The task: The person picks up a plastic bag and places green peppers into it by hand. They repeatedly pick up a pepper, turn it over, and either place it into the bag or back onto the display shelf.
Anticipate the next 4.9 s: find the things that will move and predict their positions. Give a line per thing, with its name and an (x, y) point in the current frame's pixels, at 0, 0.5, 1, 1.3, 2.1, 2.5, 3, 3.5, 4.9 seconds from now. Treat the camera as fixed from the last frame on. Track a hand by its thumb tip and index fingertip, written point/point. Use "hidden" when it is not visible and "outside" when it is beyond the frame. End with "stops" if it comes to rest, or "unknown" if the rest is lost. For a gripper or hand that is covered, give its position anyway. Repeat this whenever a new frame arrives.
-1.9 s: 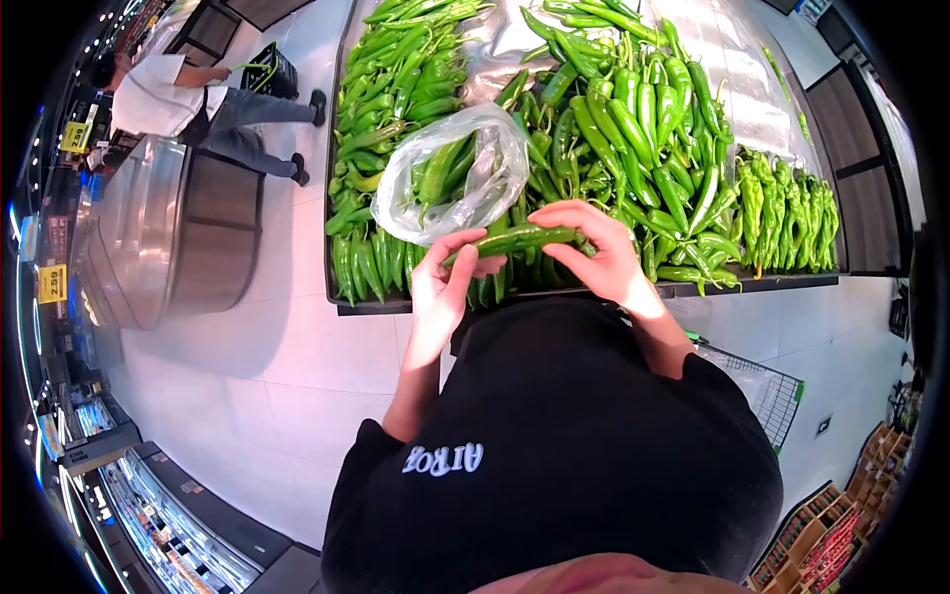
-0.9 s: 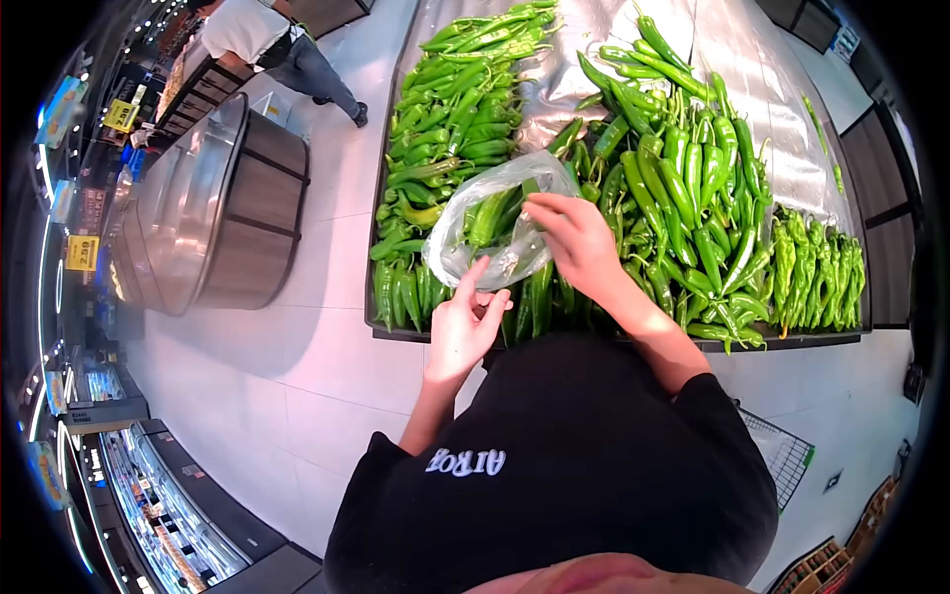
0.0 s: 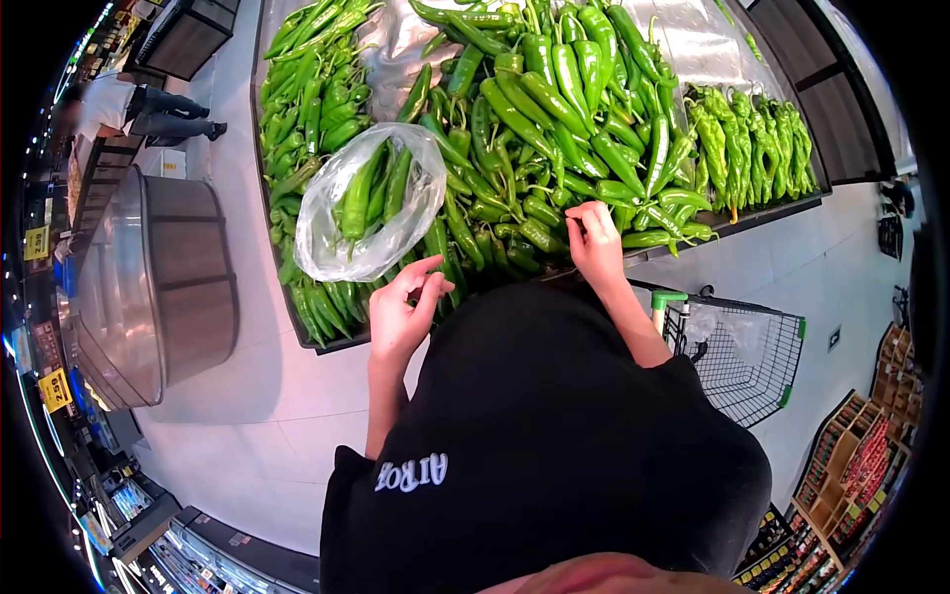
curved green pepper: (555, 102) (555, 102) (571, 92) (484, 219) (454, 230) (472, 240) (461, 226) (449, 228) (378, 180)
thick green pepper: (525, 101) (525, 101) (525, 101) (525, 101) (525, 101) (525, 101) (525, 101) (525, 101) (496, 67)
left hand: (437, 276)/(437, 259) (437, 277)/(436, 259) (452, 279)/(455, 261) (454, 271)/(440, 233) (411, 270)/(397, 251) (421, 273)/(414, 259) (395, 260)/(441, 287) (403, 261)/(435, 304) (447, 266)/(460, 273)
right hand: (571, 219)/(572, 213) (561, 160)/(566, 148) (569, 109)/(581, 75) (503, 239)/(493, 194) (517, 217)/(507, 194) (528, 208)/(519, 196) (524, 195)/(523, 208) (482, 224)/(471, 187) (525, 109)/(532, 80)

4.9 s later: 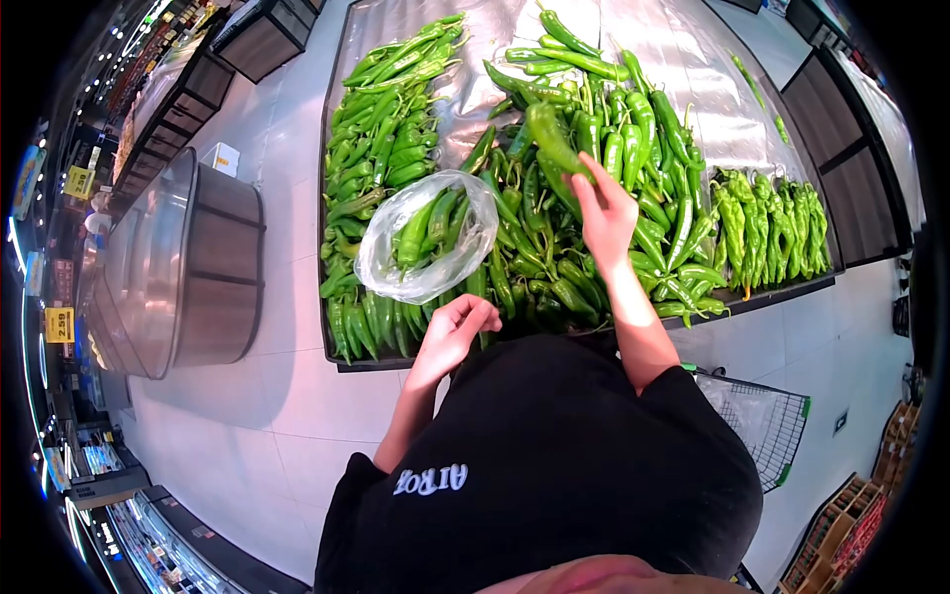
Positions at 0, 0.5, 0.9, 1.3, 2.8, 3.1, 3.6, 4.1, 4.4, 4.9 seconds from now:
thick green pepper: (554, 140) (474, 281) (503, 304) (504, 293) (436, 196) stops
tapered green pepper: (558, 181) (558, 181) (558, 181) (558, 181) (558, 181) (558, 181) (558, 181) (558, 181) (571, 167) (491, 265)
left hand: (487, 305)/(497, 313) (484, 295)/(474, 268) (497, 323)/(485, 284) (488, 321)/(475, 285) (453, 305)/(430, 277) (446, 304)/(423, 273) (456, 304)/(435, 276) (483, 321)/(482, 302) (498, 320)/(502, 306) (493, 294)/(485, 266)
right hand: (574, 179)/(582, 155) (514, 300)/(506, 264) (540, 289)/(521, 260) (556, 274)/(525, 236) (452, 243)/(447, 225) (480, 220)/(487, 189) (472, 154)/(464, 142) (572, 220)/(583, 200) (573, 205)/(579, 199) (513, 307)/(509, 294)

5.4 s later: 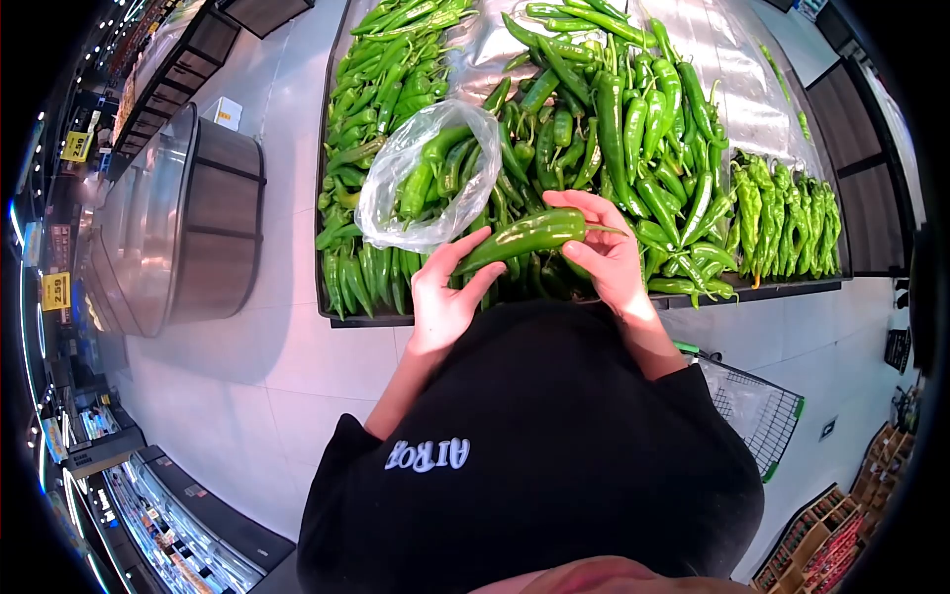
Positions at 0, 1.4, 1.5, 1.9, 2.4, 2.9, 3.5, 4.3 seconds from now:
tapered green pepper: (524, 238) (463, 172) (469, 168) (474, 176) stops
long dark green pepper: (610, 131) (610, 131) (610, 131) (610, 131) (615, 102) (545, 234) (496, 240) (498, 242)
left hand: (499, 267)/(484, 231) (467, 263)/(482, 302) (470, 265)/(483, 304) (478, 266)/(489, 302) (477, 269)/(489, 306) (468, 253)/(488, 232) (455, 268)/(442, 236) (418, 252)/(461, 266)
right hand: (565, 244)/(566, 192) (472, 200)/(444, 177) (481, 199)/(453, 173) (572, 139)/(582, 115) (594, 99)/(628, 69) (614, 222)/(595, 164) (573, 226)/(570, 168) (583, 225)/(572, 183)

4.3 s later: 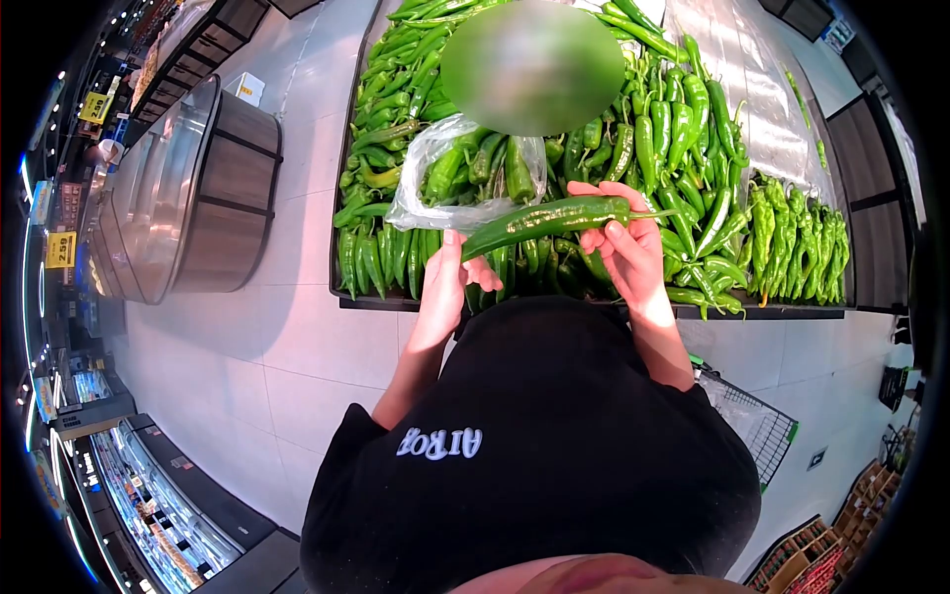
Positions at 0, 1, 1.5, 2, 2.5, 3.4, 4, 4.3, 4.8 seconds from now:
clear plastic bag: (466, 174) (464, 173) (467, 172) (450, 154) (467, 164) (472, 185) stops
long dark green pepper: (545, 221) (491, 171) (507, 161) stops
short green pepper: hidden hidden hidden hidden hidden hidden (636, 217) (566, 238) (567, 230)
left hand: (446, 233)/(486, 252) (468, 242)/(456, 228) (504, 285)/(491, 217) (417, 205)/(404, 191) (418, 219)/(392, 196) (404, 200)/(385, 181) (538, 272)/(528, 225) (525, 261)/(521, 231) (516, 253)/(523, 294)
right hand: (612, 222)/(604, 181) (513, 171)/(502, 139) (526, 182)/(537, 162) (525, 127)/(520, 116) (527, 164)/(515, 158) (657, 203)/(663, 197) (657, 233)/(673, 199) (608, 245)/(600, 205) (600, 232)/(599, 191)

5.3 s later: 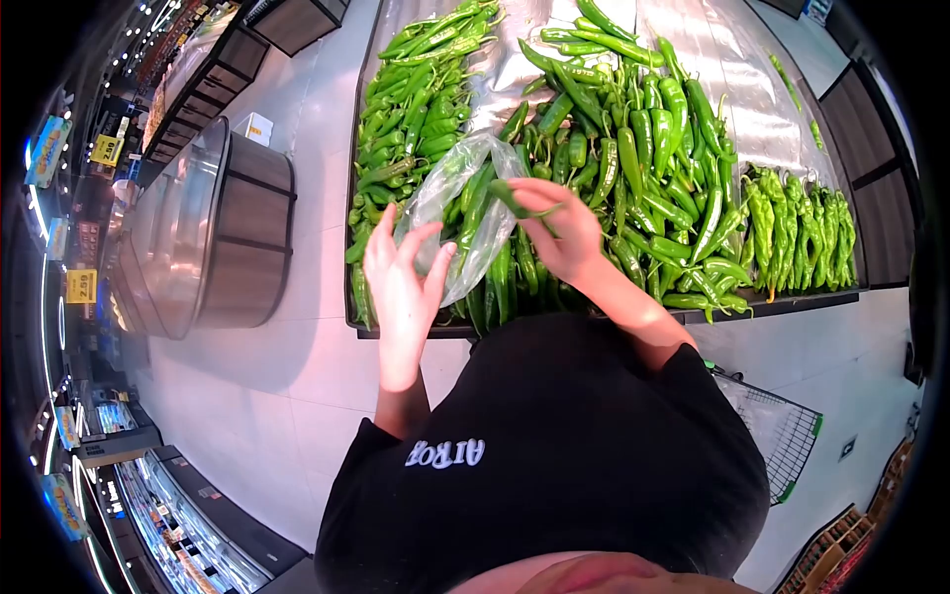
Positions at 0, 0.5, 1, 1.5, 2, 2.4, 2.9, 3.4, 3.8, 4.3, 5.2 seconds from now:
short green pepper: (509, 199) (467, 188) (459, 202) (459, 202) (459, 202) (459, 202) (459, 202) (459, 202) (459, 202) hidden hidden
slim light green pepper: (629, 160) (629, 160) (629, 160) (614, 162) (544, 264) (546, 260) (544, 257) (550, 268) (540, 243) (472, 201) hidden
left hand: (446, 247)/(432, 227) (438, 226)/(405, 185) (443, 291)/(440, 276) (544, 288)/(556, 278) (539, 291)/(533, 256) (514, 285)/(500, 255) (506, 282)/(497, 258) (490, 264)/(505, 307) (510, 274)/(535, 292) (539, 305)/(548, 305) (531, 293)/(538, 292)
right hand: (522, 215)/(515, 191) (465, 249)/(453, 216) (630, 191)/(652, 182) (619, 204)/(622, 191) (569, 256)/(564, 222) (594, 259)/(589, 231) (591, 258)/(590, 228) (601, 267)/(578, 248) (579, 246)/(569, 218) (472, 206)/(459, 183) (629, 217)/(639, 207)

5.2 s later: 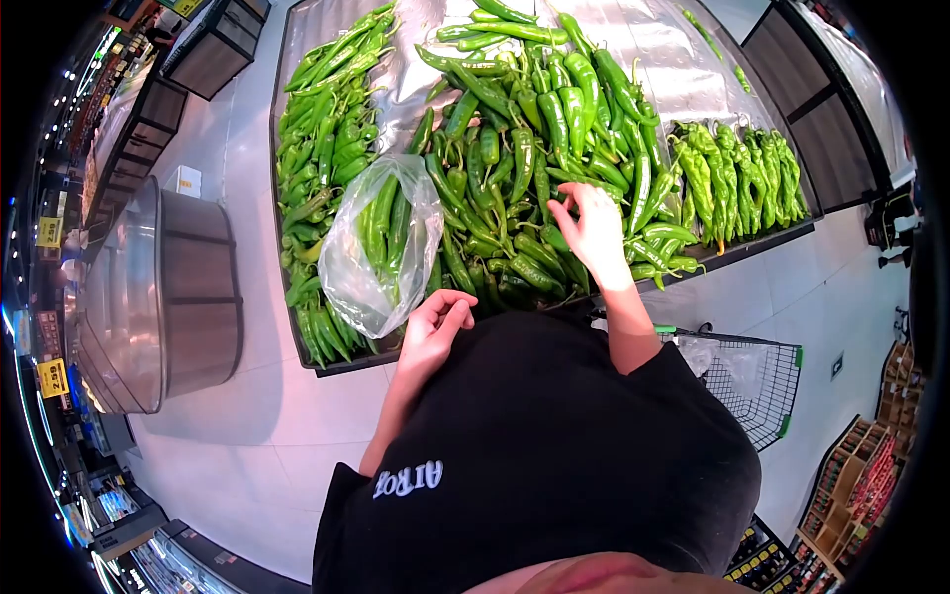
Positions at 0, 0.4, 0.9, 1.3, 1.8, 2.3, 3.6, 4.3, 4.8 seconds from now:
glossy curved green pepper: (522, 163) (522, 163) (517, 149) (469, 246) (450, 277) (465, 284) (386, 216) hidden hidden
left hand: (465, 304)/(473, 302) (467, 302)/(475, 301) (468, 305)/(474, 303) (459, 304)/(437, 259) (436, 300)/(420, 279) (412, 292)/(451, 327) (343, 270)/(315, 255) (331, 253)/(323, 237) (430, 327)/(435, 335)
right hand: (553, 205)/(562, 192) (534, 220)/(537, 201) (505, 148)/(531, 136) (504, 256)/(496, 212) (492, 275)/(475, 223) (497, 272)/(482, 233) (376, 279)/(358, 231) (389, 281)/(374, 245) (555, 216)/(556, 208)

